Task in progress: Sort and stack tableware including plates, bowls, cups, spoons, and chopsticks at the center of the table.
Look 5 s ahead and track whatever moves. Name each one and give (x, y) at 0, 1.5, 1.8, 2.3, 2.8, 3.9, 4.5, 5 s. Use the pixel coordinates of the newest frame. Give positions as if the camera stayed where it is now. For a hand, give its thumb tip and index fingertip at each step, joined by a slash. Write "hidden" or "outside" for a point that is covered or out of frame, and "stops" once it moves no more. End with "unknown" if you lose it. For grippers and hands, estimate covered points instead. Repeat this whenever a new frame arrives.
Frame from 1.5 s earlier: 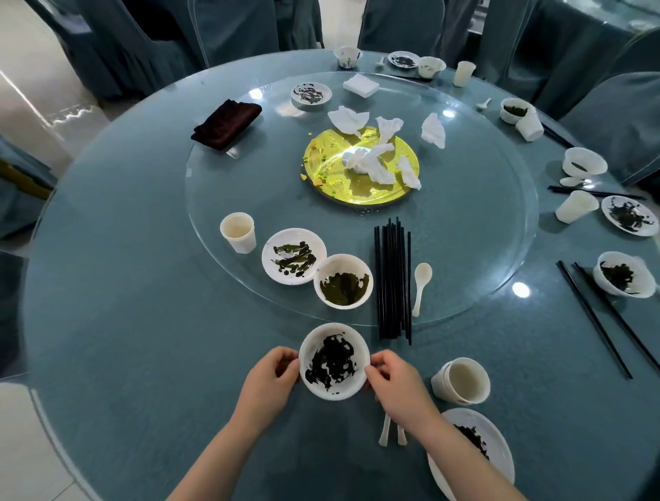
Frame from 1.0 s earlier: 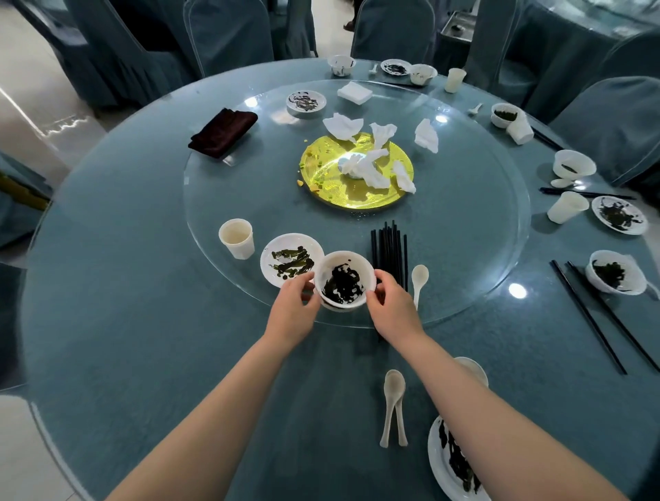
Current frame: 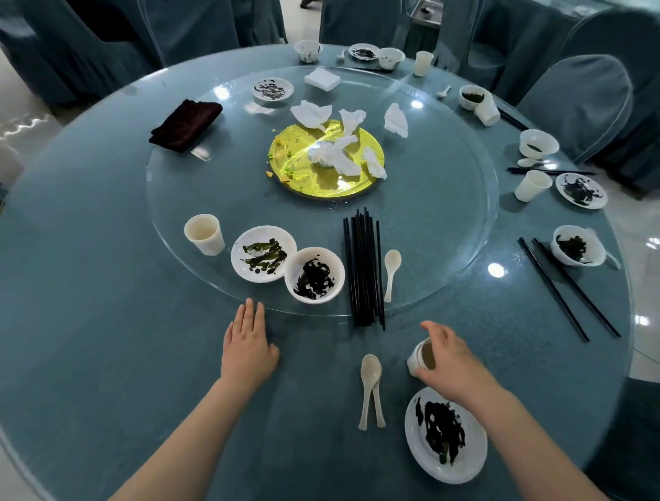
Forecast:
short stack of white cups: (422, 358) (265, 253) stops
pair of white spoons: (371, 387) (371, 387) (371, 387) (369, 387) (370, 380) (460, 293) (446, 242) (443, 243)
left hand: (272, 339)/(256, 299) (261, 344)/(258, 300) (264, 345)/(260, 300) (272, 347)/(262, 309) (352, 390)/(360, 392) (402, 348)/(386, 320) (357, 344)/(345, 304) (354, 346)/(341, 306)
right hand: (411, 363)/(422, 319) (257, 265)/(257, 232) (289, 267)/(296, 238) (373, 359)/(374, 356) (380, 350)/(376, 353) (454, 304)/(458, 311) (460, 246)/(464, 252) (466, 294)/(465, 297)

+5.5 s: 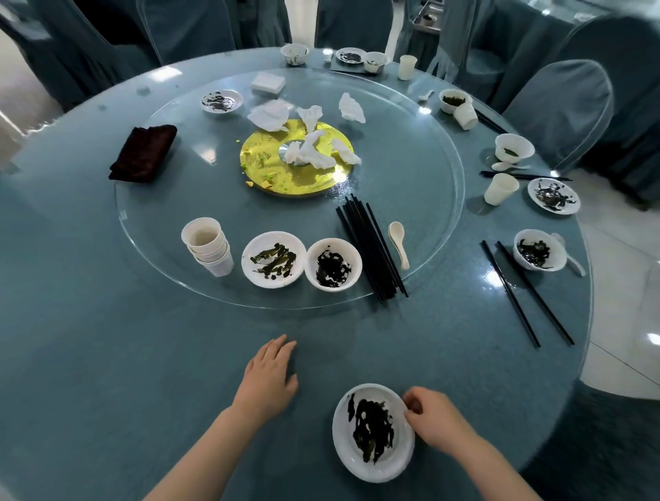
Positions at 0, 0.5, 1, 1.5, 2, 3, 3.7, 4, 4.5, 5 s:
white plate with dark scraps: (373, 432) (287, 308) (277, 259) stops
left hand: (295, 370)/(292, 335) (232, 380)/(231, 344) (207, 392)/(205, 351) (205, 394)/(197, 355) (245, 432)/(230, 389) outside outside outside outside outside/(636, 210)
right hand: (405, 413)/(403, 410) (312, 334)/(308, 332) (284, 287)/(284, 286) (299, 331)/(301, 315) (380, 410)/(390, 371) outside outside outside outside outside

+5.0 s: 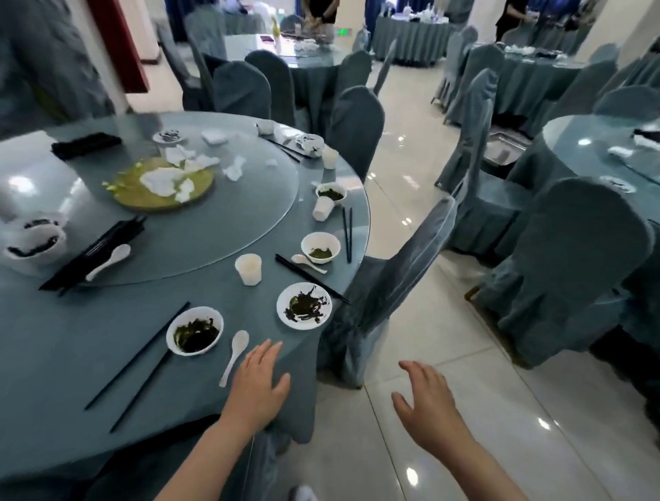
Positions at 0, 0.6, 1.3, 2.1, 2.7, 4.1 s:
white bowl with leafy scraps: (195, 332) (201, 327) (223, 321) (251, 302) hidden hidden
white bowl with green sauce: (321, 247) (321, 247) (313, 239) (247, 287) (248, 276) (248, 276)
white cup: (249, 270) (249, 270) (249, 270) (249, 270) (253, 266) (282, 238)
white cup: (323, 209) (323, 209) (323, 209) (323, 209) (323, 207) (288, 244)
left hand: (289, 369)/(279, 339) (200, 329)/(181, 317) (203, 338)/(204, 334) (227, 307)/(221, 307) (266, 267)/(241, 251) (297, 240)/(281, 226)
right hand: (393, 384)/(401, 354) (334, 280)/(341, 264) (330, 247)/(329, 247) (281, 276)/(279, 277) (322, 207)/(332, 194) (287, 249)/(273, 218)

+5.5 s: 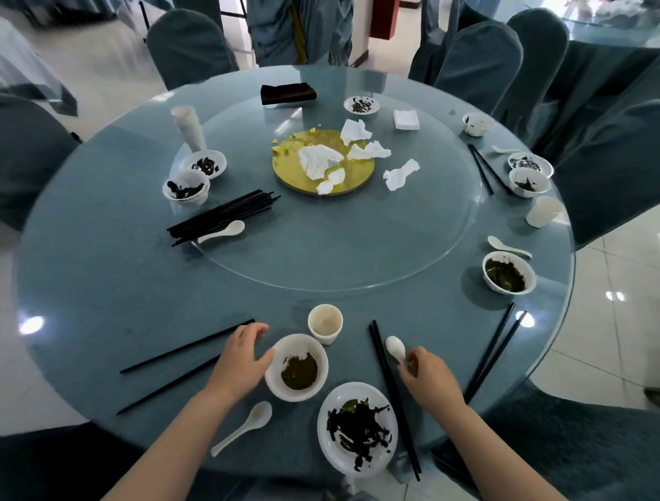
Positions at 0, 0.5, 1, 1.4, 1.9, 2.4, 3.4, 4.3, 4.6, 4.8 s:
white soup spoon: (245, 426) (254, 422) (280, 394) (311, 368) (332, 380) (352, 341) stops
white soup spoon: (398, 352) (400, 357) (349, 360) (326, 380) (332, 376) (353, 339) stops
pair of black chopsticks: (181, 364) (181, 364) (181, 364) (181, 364) (181, 364) (182, 359) (236, 342) (316, 356) (348, 367) (353, 371)
pair of black chopsticks: (395, 398) (395, 398) (395, 398) (395, 398) (395, 398) (395, 398) (398, 394) (423, 367) (389, 335) (383, 339)
left hand: (273, 350)/(269, 329) (258, 415)/(253, 413) (274, 383)/(274, 383) (321, 369)/(315, 374) (325, 380)/(333, 370) (230, 343)/(228, 327) (221, 356)/(219, 358) (325, 336)/(330, 331) (356, 339)/(363, 337) (359, 343)/(370, 341)
right hand: (399, 363)/(408, 364) (410, 370)/(417, 377) (355, 373)/(357, 385) (334, 383)/(351, 395) (335, 375)/(350, 391) (364, 350)/(374, 358) (401, 379)/(409, 380) (415, 346)/(424, 358) (372, 327)/(370, 333) (370, 327)/(371, 339)

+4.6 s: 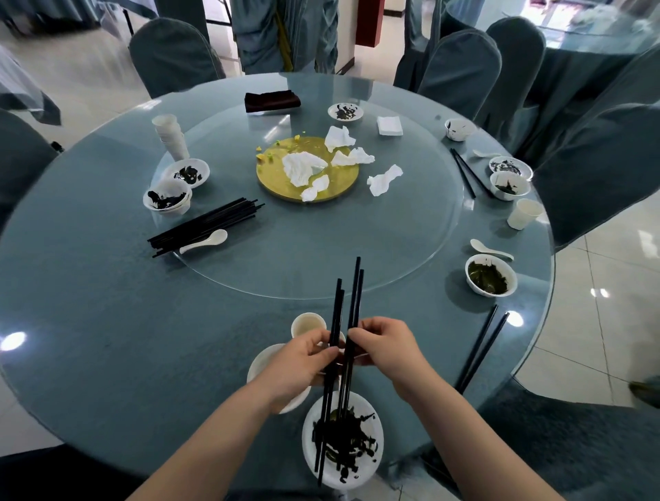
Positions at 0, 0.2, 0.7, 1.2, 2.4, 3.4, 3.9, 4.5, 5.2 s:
pair of black chopsticks: (330, 377) (335, 381) (328, 386) (309, 378) (314, 366) (268, 311) (248, 311) (266, 320) (275, 312)
pair of black chopsticks: (350, 351) (349, 353) (334, 361) (310, 360) (306, 368) (260, 311) (239, 311) (256, 319) (267, 308)
pair of black chopsticks: (481, 349) (481, 349) (481, 349) (476, 350) (319, 370) (270, 311) (250, 311) (267, 320) (277, 313)
left hand: (337, 348)/(345, 346) (340, 352)/(351, 350) (341, 363)/(347, 362) (317, 354)/(324, 354) (315, 345)/(328, 349) (263, 281)/(274, 307) (264, 289)/(262, 324) (286, 302)/(286, 333) (249, 318)/(237, 318)
right hand: (352, 336)/(350, 342) (351, 336)/(352, 347) (376, 331)/(376, 343) (462, 383)/(471, 400) (332, 390)/(331, 384) (348, 339)/(324, 348) (314, 353)/(292, 366) (303, 372)/(318, 381) (311, 311)/(327, 310)

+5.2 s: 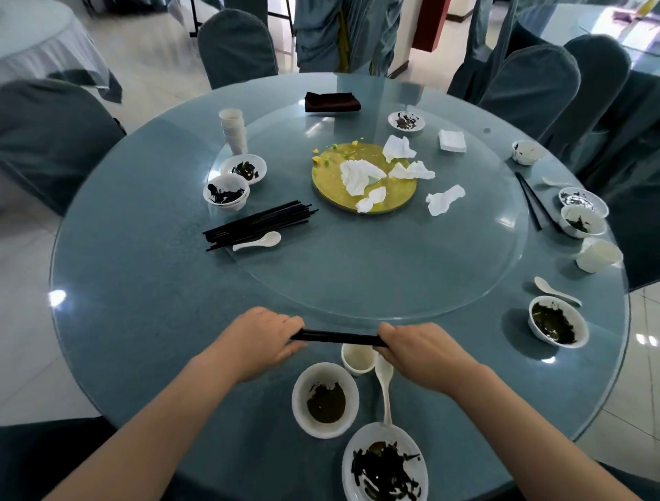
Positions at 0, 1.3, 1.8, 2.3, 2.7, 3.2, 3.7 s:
pair of white spoons: (260, 242) (260, 242) (260, 242) (273, 240) stops
pair of black chopsticks: (338, 337) (267, 225) stops
pair of black chopsticks: (338, 337) (267, 225) stops
pair of black chopsticks: (338, 337) (267, 225) stops
left hand: (312, 339)/(295, 334) (244, 231)/(242, 216) (255, 232)/(246, 215) (272, 247)/(270, 231) (344, 319)/(348, 314) (350, 347)/(346, 341) (315, 375)/(321, 364)
right hand: (374, 341)/(390, 342) (364, 305)/(373, 285) (365, 302)/(372, 282) (376, 306)/(378, 284) (467, 353)/(462, 347) (561, 340)/(552, 349) (575, 330)/(568, 338)

